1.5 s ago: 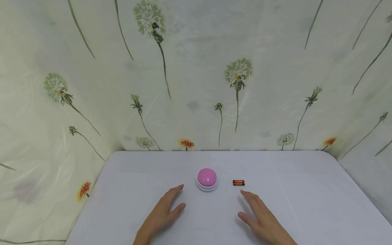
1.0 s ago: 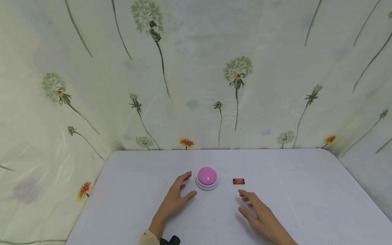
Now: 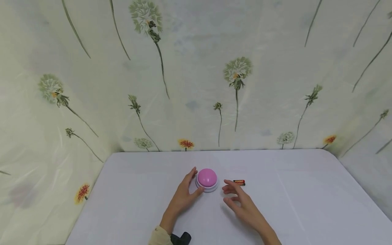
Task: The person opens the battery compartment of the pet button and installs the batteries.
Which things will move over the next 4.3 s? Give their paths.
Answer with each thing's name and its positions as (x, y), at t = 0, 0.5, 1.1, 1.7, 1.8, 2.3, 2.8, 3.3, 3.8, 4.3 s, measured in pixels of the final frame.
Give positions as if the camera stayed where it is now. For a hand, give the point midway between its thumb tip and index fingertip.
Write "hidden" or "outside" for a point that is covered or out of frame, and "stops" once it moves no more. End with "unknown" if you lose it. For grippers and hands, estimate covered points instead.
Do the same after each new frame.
right hand: (230, 188) (222, 181) (217, 181) (216, 179) (216, 179) (215, 179) (213, 178) (214, 179) (215, 178) (217, 178)

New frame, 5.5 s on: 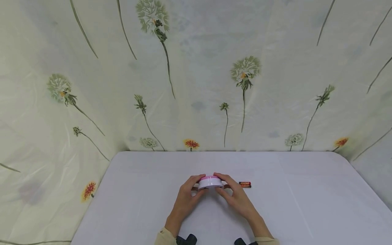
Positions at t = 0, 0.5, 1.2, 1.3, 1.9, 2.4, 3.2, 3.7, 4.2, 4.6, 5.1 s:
pink and white pet button: (210, 183) (211, 186) (213, 190) stops
left hand: (213, 181) (216, 182) (219, 188) stops
right hand: (222, 180) (223, 180) (224, 179) (224, 179) (224, 179) (227, 177) (222, 191) (222, 192) stops

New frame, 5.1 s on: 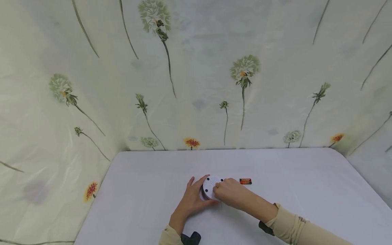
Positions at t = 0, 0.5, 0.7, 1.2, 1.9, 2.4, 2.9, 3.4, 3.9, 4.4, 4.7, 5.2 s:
white battery cover: (211, 191) (211, 192) (211, 191) (212, 192) (212, 191) (212, 191) (213, 192) (217, 194) (220, 198) (223, 203) (226, 206) (227, 212)
right hand: (226, 190) (225, 190) (224, 191) (225, 192) (223, 192) (224, 193) (225, 194) (229, 196) (231, 200) (235, 205) (237, 208) (239, 214)

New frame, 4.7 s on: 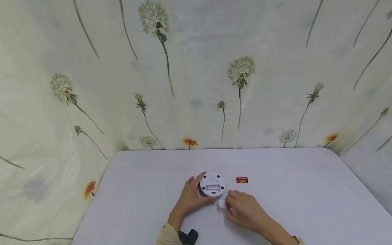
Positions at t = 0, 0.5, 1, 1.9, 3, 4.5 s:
white battery cover: (222, 203) (223, 210) (221, 215) (226, 215) stops
right hand: (234, 206) (236, 211) (234, 215) (235, 209) (249, 183) (249, 183)

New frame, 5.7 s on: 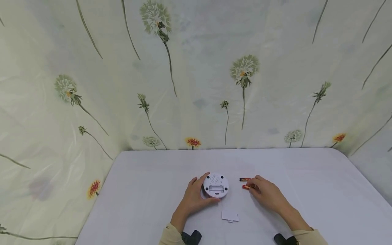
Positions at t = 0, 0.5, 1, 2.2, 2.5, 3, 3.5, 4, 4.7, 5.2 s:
red and black battery: (247, 187) (245, 185) (243, 184) (239, 183) (238, 183) (234, 183) (231, 184) (229, 186) (226, 187) (223, 188)
right hand: (254, 186) (252, 184) (250, 182) (246, 182) (245, 181) (241, 182) (237, 183) (235, 185) (234, 185) (231, 185)

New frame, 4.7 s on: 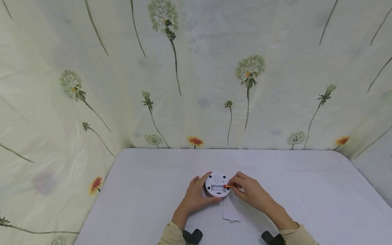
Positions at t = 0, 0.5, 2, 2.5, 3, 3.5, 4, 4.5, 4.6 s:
red and black battery: (228, 186) (225, 188) (218, 189) stops
right hand: (237, 185) (233, 185) (228, 187) stops

